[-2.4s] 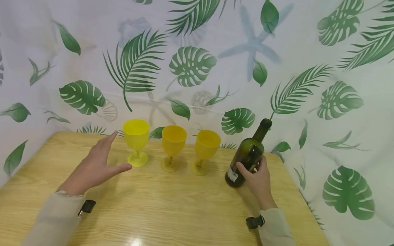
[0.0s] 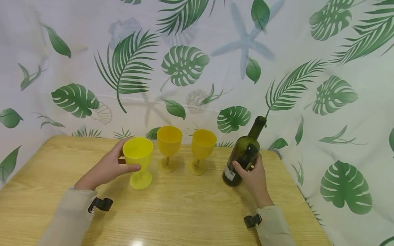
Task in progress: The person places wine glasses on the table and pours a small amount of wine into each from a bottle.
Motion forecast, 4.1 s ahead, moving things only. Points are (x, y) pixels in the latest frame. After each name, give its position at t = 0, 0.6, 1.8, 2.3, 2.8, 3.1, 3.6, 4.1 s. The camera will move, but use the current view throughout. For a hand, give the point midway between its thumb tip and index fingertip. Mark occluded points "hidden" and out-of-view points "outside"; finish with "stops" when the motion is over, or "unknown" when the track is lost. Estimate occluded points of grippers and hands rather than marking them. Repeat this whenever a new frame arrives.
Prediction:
bright yellow plastic wine glass: (139, 159) (140, 163) (160, 173) stops
dark green wine bottle: (244, 153) (244, 153) (243, 154) (239, 157) (236, 160) (233, 162) (229, 164) (229, 164)
left hand: (151, 150) (153, 154) (170, 165) (171, 163) stops
right hand: (244, 152) (244, 152) (244, 152) (242, 154) (238, 154) (235, 155) (230, 158) (228, 159)

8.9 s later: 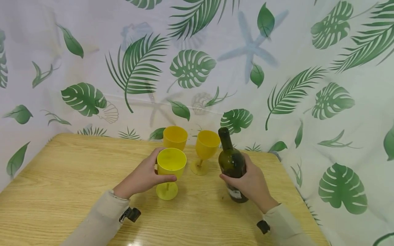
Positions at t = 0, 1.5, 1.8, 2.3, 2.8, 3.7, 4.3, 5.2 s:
dark green wine bottle: (233, 166) (232, 164) (231, 165) (228, 165) (226, 165) (225, 165) (223, 166) (221, 169)
right hand: (231, 161) (230, 158) (229, 161) (226, 162) (226, 162) (224, 163) (223, 164) (221, 166)

